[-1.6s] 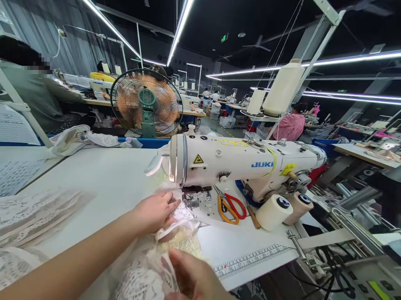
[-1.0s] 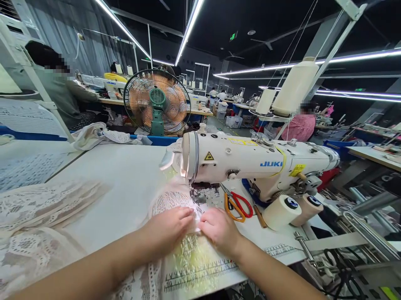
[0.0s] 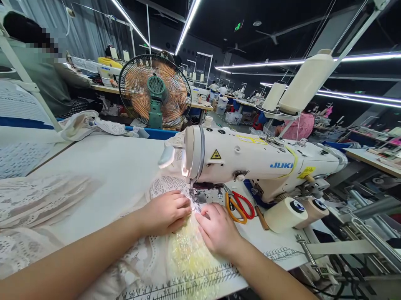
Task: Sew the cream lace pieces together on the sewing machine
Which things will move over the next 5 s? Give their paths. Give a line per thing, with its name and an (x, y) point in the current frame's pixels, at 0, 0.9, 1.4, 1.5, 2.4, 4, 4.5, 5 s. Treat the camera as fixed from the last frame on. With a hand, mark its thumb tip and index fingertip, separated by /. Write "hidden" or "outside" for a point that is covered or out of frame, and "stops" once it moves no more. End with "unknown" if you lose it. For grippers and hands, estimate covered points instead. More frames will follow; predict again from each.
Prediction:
cream lace bra piece: (157, 229) (152, 219) (143, 232) (149, 236) (174, 233) (178, 217) (178, 208) (179, 204)
left hand: (186, 218)/(190, 215) (178, 197)/(177, 199) (177, 198)/(168, 204) (178, 190)/(172, 197) (179, 200)/(179, 208) (166, 222)/(171, 188) (166, 206)/(168, 177) (166, 196)/(167, 176)
right hand: (202, 224)/(198, 223) (202, 226)/(199, 225) (195, 249)/(198, 216) (175, 275)/(180, 227) (199, 229)/(197, 236) (200, 229)/(193, 212) (204, 246)/(190, 205) (217, 251)/(202, 240)

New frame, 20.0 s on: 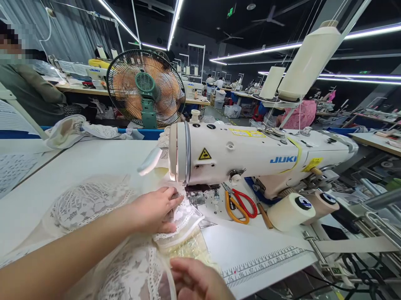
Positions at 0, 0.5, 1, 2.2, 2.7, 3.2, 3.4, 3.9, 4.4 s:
cream lace bra piece: (157, 250) (146, 253) (149, 244) (148, 238) (154, 244) (165, 242) (169, 241) (172, 233) (175, 230)
left hand: (169, 228)/(182, 200) (169, 232)/(184, 229) (181, 234)/(190, 232) (174, 217)/(174, 222) (179, 203)/(169, 213) (163, 215)/(178, 209) (164, 215)/(182, 204) (166, 204)/(183, 197) (166, 215)/(172, 208)
right hand: outside/(162, 254) (202, 230)/(203, 239) (199, 228)/(197, 233) (202, 226)/(201, 236) (165, 286)/(160, 268) (197, 241)/(191, 251) (199, 239)/(194, 244) (199, 230)/(195, 234) (200, 233)/(197, 236)

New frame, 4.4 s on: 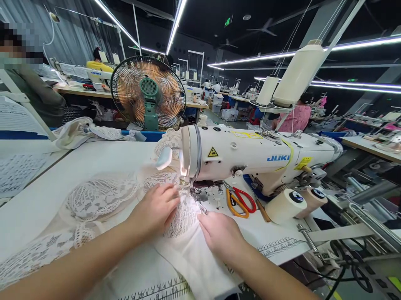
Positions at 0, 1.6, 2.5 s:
cream lace bra piece: (182, 223) (182, 207) (183, 210)
left hand: (173, 210)/(178, 204) (182, 229)/(189, 217) (189, 242)/(189, 209)
right hand: (205, 226)/(202, 229) (198, 238)/(200, 234) (209, 262)/(206, 254)

